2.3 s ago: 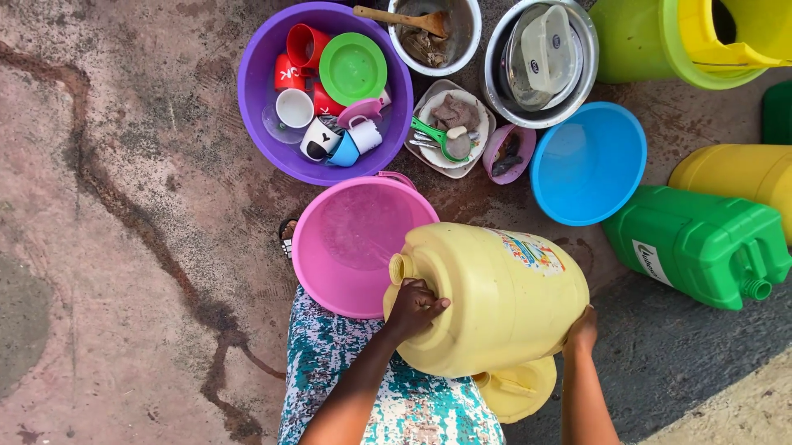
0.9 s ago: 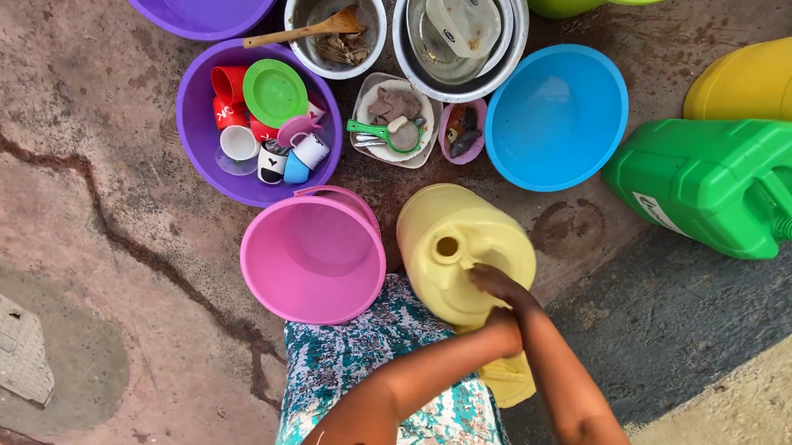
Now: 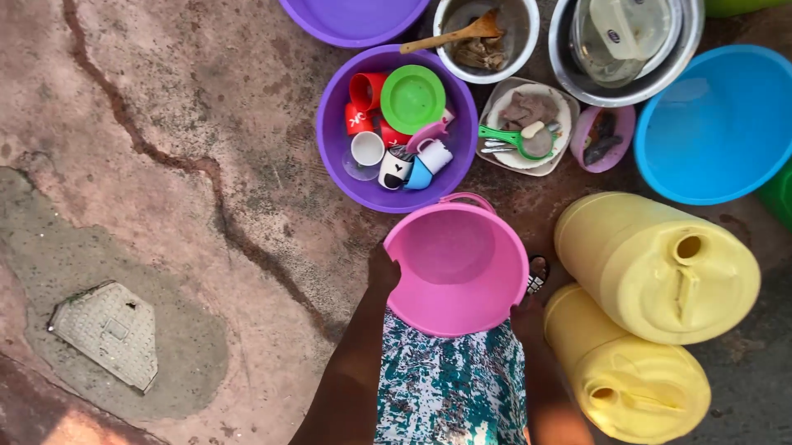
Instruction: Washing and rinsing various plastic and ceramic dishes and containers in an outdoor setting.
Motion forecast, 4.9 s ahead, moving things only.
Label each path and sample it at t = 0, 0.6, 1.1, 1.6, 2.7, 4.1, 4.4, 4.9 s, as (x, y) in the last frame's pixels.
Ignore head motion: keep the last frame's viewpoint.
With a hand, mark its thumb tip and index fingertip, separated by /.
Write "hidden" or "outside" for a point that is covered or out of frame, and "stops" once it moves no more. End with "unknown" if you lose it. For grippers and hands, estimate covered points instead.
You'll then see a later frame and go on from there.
pink plastic bucket: (455, 266) (429, 233) (397, 240) (241, 175) (190, 48) stops
lime green bucket: (742, 6) hidden hidden hidden hidden outside outside outside
left hand: (396, 260)/(379, 243) (361, 214)/(359, 207) (341, 204)/(335, 203) (175, 155)/(178, 159) (285, 143)/(266, 112) (439, 143)/(437, 145) (422, 148)/(417, 154) (558, 44)/(553, 45)
right hand: (514, 305)/(524, 293) (470, 280)/(481, 267) (445, 316)/(451, 308) (342, 260)/(354, 245) (328, 112)/(335, 106) outside (730, 13)/(730, 14) (717, 33)/(707, 32)

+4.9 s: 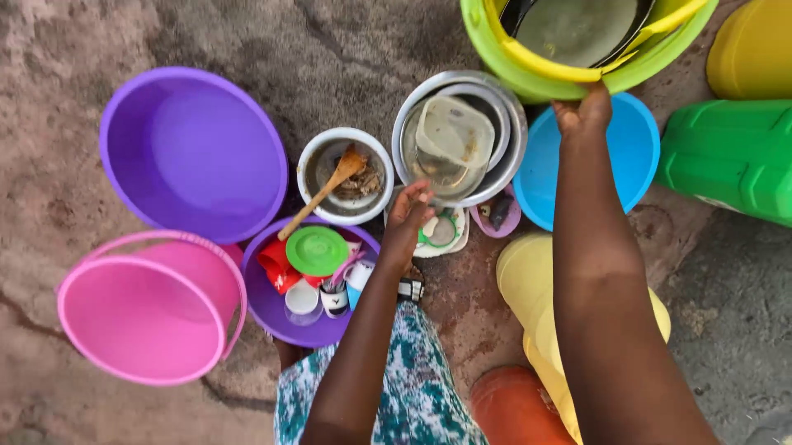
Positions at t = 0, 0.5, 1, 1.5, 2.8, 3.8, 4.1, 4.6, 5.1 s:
lime green bucket: (575, 49) (485, 151) (373, 327) (288, 368) (290, 339) (304, 328) (318, 317) (302, 294) (296, 294)
broken yellow bucket: (588, 35) (531, 188) (399, 353) (350, 383) (314, 338) (327, 329) (340, 320) (342, 310) (316, 311)
black frying pan: (577, 25) (502, 158) (353, 352) (303, 375) (516, 285) (457, 186) (416, 216) stops
left hand: (424, 197)/(426, 185) (353, 239)/(347, 211) (312, 400)/(311, 376) (288, 439)/(281, 408) (257, 428)/(244, 405) (260, 429)/(244, 406) (271, 419)/(255, 395) (276, 400)/(261, 371) (248, 385)/(231, 349)
right hand: (587, 74)/(580, 67) (579, 279)/(571, 250) (496, 395)/(497, 362) (372, 316)/(385, 299) (557, 314)/(543, 311) (479, 210)/(470, 214) (466, 229)/(465, 220) (433, 347)/(442, 332) (408, 383)/(411, 369)

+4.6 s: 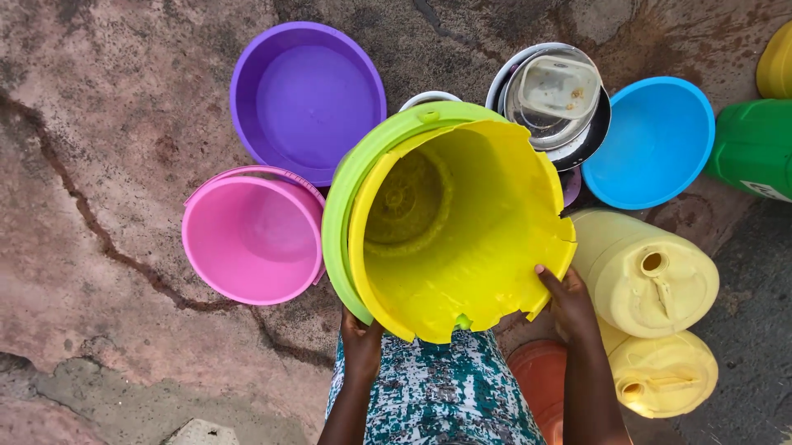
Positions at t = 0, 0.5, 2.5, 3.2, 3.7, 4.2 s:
lime green bucket: (415, 216) (416, 211) (395, 64) (366, 51) (328, 249) (329, 312)
broken yellow bucket: (458, 229) (439, 223) (662, 286) (636, 271) (691, 40) (644, 77)
left hand: (385, 310)/(365, 287) (360, 292)/(338, 264) (350, 157)/(328, 147) (346, 128)/(345, 117) (313, 372)/(298, 345) (313, 430)/(311, 403)
right hand: (537, 271)/(540, 264) (515, 300)/(512, 293) (705, 443)/(706, 421) (673, 398)/(662, 368) (678, 85)/(683, 63) (581, 156)/(584, 145)

